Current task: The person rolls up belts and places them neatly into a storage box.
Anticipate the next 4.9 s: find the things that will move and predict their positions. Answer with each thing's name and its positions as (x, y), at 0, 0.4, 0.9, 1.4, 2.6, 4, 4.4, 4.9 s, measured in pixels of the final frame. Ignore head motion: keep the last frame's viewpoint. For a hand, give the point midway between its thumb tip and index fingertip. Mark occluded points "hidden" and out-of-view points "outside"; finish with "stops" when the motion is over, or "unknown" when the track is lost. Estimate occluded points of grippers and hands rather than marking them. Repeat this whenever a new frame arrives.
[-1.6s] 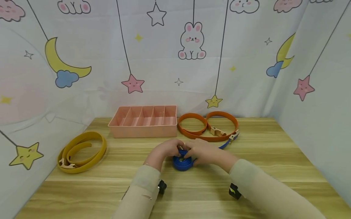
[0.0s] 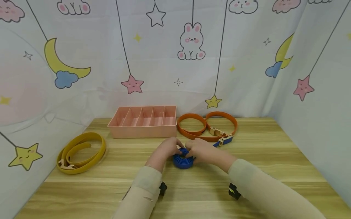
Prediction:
blue belt: (183, 160) (184, 159) (184, 160) (183, 160) (183, 162) (185, 156) (187, 155) (181, 145)
right hand: (185, 160) (184, 163) (186, 162) (184, 162) (185, 160) (186, 158) (188, 157) (186, 143)

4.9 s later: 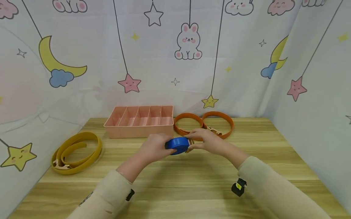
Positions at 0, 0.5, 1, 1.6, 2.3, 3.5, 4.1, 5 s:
blue belt: (178, 145) (171, 134) (161, 119) (166, 113) (168, 115) (169, 115) stops
left hand: (172, 147) (166, 136) (157, 121) (162, 116) (164, 118) (167, 120) (164, 115) (182, 124)
right hand: (183, 143) (179, 131) (166, 133) (167, 135) (169, 134) (169, 134) (169, 135) (189, 134)

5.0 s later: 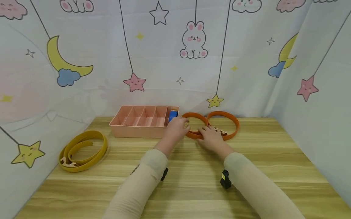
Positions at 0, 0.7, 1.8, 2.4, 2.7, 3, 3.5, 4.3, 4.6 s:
orange belt: (209, 125) (210, 129) (213, 148) stops
left hand: (186, 124) (190, 139) (179, 152) (177, 159) (178, 162) (181, 166) (188, 171) (191, 147) (193, 149)
right hand: (194, 133) (200, 144) (213, 156) (214, 156) (210, 153) (206, 154) (202, 144) (196, 140) (194, 142)

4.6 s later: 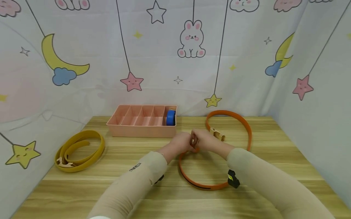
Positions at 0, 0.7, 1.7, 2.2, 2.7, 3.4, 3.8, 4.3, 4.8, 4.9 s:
orange belt: (211, 149) (214, 149) (217, 147) (220, 142) (219, 139) stops
left hand: (190, 149) (187, 144) (186, 142) (185, 143) (184, 145) (184, 150) (183, 148) stops
right hand: (192, 142) (191, 145) (184, 157) (192, 151) (189, 148) (188, 150) (187, 152) (185, 153) (184, 156) (185, 156)

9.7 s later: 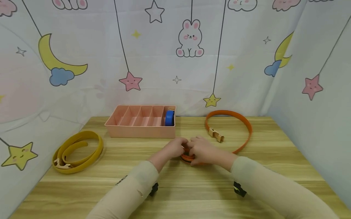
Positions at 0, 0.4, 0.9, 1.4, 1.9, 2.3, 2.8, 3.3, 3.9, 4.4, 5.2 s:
orange belt: (214, 138) (215, 138) (215, 138) (215, 137) (214, 137) (213, 137) (213, 137) (211, 137) (212, 138) (211, 137) (207, 139)

